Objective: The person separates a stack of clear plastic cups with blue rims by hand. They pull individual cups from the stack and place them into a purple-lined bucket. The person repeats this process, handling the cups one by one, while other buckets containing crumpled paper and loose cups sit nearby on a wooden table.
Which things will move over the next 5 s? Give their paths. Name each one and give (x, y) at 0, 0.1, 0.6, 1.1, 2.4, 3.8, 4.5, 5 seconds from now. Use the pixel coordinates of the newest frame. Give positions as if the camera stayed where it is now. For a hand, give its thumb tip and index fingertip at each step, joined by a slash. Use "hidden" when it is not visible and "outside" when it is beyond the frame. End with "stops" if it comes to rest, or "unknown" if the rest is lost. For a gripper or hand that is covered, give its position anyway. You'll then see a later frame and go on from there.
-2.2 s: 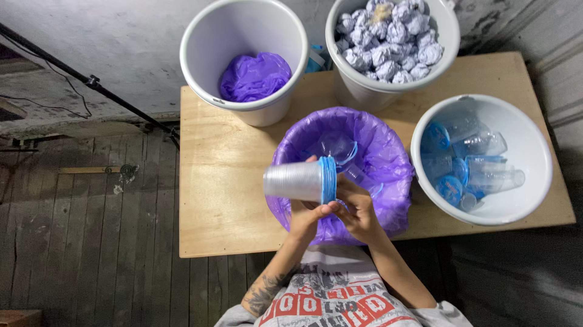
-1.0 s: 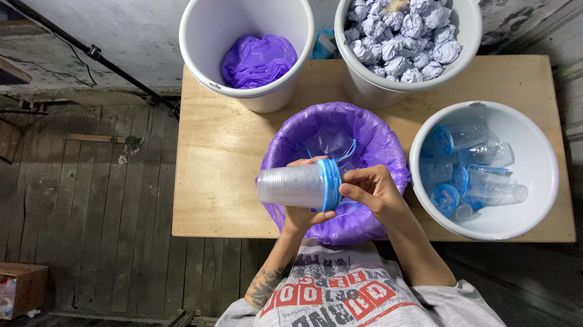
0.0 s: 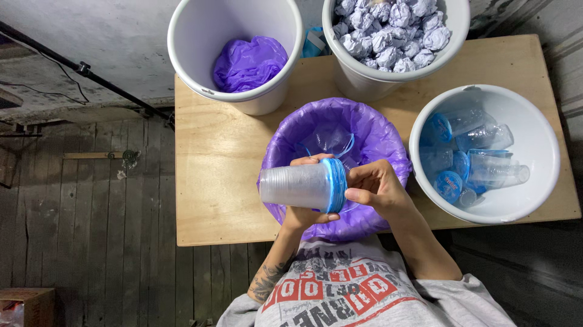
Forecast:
stack of clear plastic cups with blue rims: (302, 185) (302, 185) (305, 184) (309, 173) (272, 159) (261, 158) (265, 156) (268, 157)
single clear plastic cup with blue rim: hidden hidden hidden hidden (321, 159) (304, 174) (304, 179) (304, 179)
left hand: (341, 218)/(314, 162) (340, 218)/(313, 160) (342, 215)/(315, 160) (342, 201)/(320, 153) (293, 184)/(282, 151) (287, 173)/(276, 147) (289, 172)/(286, 149) (292, 173)/(286, 149)
right hand: (351, 195)/(344, 194) (351, 194)/(342, 192) (351, 192)/(346, 190) (343, 182)/(340, 178) (343, 164)/(347, 167) (313, 204)/(318, 181) (319, 201)/(307, 157) (327, 205)/(301, 154)

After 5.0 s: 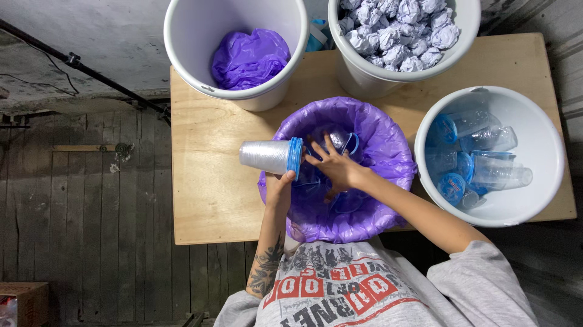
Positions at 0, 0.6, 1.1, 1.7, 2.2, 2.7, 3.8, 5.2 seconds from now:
stack of clear plastic cups with blue rims: (271, 156) (335, 167) (336, 169) (315, 159) (303, 166) (309, 173) (307, 164) (315, 163)
left hand: (296, 172)/(289, 147) (310, 200)/(349, 172) (308, 194)/(346, 177) (318, 193)/(333, 152) (330, 199)/(317, 145) (331, 209)/(325, 154) (321, 190)/(320, 161) (330, 180)/(322, 166)
right hand: (329, 204)/(303, 152) (330, 156)/(318, 170) (330, 167)/(317, 173) (352, 135)/(357, 157) (348, 161)/(358, 151) (348, 166)/(354, 169) (338, 161)/(347, 160) (351, 167)/(355, 168)

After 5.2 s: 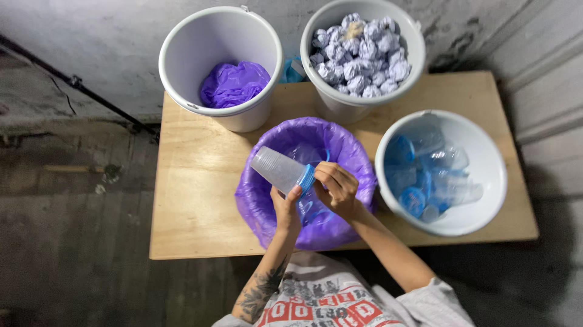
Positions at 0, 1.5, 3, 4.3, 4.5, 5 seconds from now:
stack of clear plastic cups with blue rims: (283, 171) (273, 162) (256, 170) (296, 182) (296, 181) (300, 176)
single clear plastic cup with blue rim: hidden (309, 154) (303, 181) hidden hidden hidden
left hand: (297, 188)/(293, 176) (276, 174)/(288, 159) (269, 185)/(263, 167) (331, 194)/(306, 158) (329, 192)/(309, 161) (329, 191)/(309, 163)
right hand: (314, 173)/(316, 173) (335, 172)/(315, 156) (313, 186)/(319, 171) (337, 189)/(334, 186) (335, 189)/(334, 184) (330, 191)/(328, 187)

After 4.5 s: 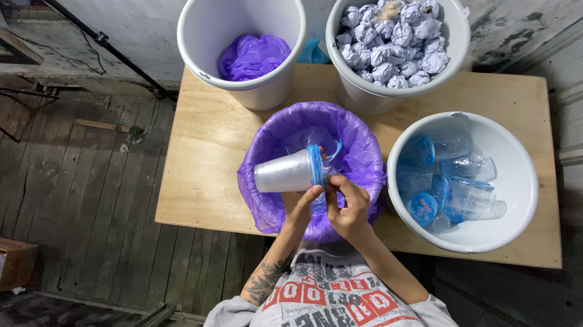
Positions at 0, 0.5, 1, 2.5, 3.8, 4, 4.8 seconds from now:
stack of clear plastic cups with blue rims: (290, 172) (296, 167) (295, 163) (284, 160) (229, 160) (227, 163) (236, 162)
single clear plastic cup with blue rim: hidden hidden hidden hidden (274, 160) (271, 169) (276, 177)
left hand: (321, 188)/(307, 152) (324, 187)/(309, 155) (318, 182)/(301, 159) (314, 178)/(300, 150) (266, 171)/(240, 153) (263, 175)/(238, 154) (264, 182)/(250, 158)
right hand: (329, 186)/(328, 180) (325, 187)/(324, 182) (318, 187)/(324, 185) (309, 182)/(315, 180) (276, 177)/(268, 155) (266, 190)/(266, 157) (273, 194)/(269, 164)

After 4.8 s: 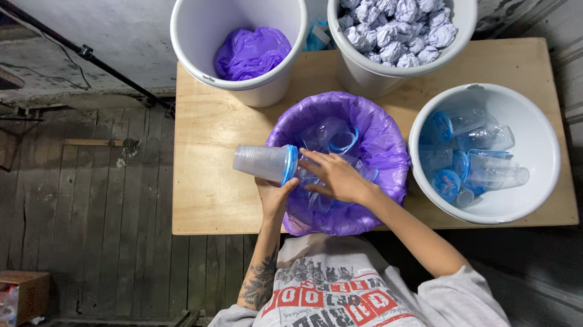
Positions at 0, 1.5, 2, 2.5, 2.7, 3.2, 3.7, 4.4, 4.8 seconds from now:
stack of clear plastic cups with blue rims: (266, 163) (349, 152) (354, 157) (340, 143) (334, 140) (334, 139) (329, 144) (309, 148) (291, 150)
left hand: (298, 179)/(278, 157) (353, 162)/(327, 134) (364, 174)/(338, 144) (350, 157)/(319, 133) (345, 153)/(315, 131) (345, 153)/(305, 128) (347, 178)/(316, 134) (328, 187)/(294, 125) (319, 179)/(285, 126)
right hand: (307, 190)/(299, 160) (372, 139)/(378, 131) (374, 136)/(381, 132) (379, 142)/(368, 135) (362, 150)/(359, 140) (369, 141)/(362, 140) (356, 161)/(349, 157) (336, 174)/(331, 168) (322, 172)/(316, 161)

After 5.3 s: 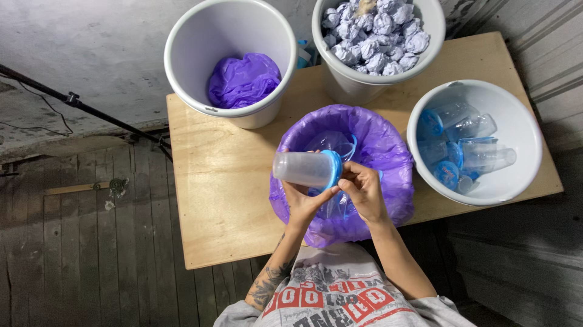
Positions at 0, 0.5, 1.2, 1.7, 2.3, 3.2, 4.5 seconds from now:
stack of clear plastic cups with blue rims: (307, 169) (320, 163) (326, 161) (322, 164) (333, 166) (337, 159) (338, 161)
left hand: (337, 189)/(293, 154) (351, 184)/(308, 148) (360, 184)/(309, 145) (356, 185)/(305, 147) (363, 189)/(314, 151) (353, 187)/(326, 146) (351, 180)/(339, 155)
right hand: (338, 181)/(333, 177) (396, 170)/(397, 164) (400, 162)/(403, 156) (430, 178)/(426, 186) (363, 160)/(373, 153) (363, 166)/(367, 165) (361, 173)/(362, 172)

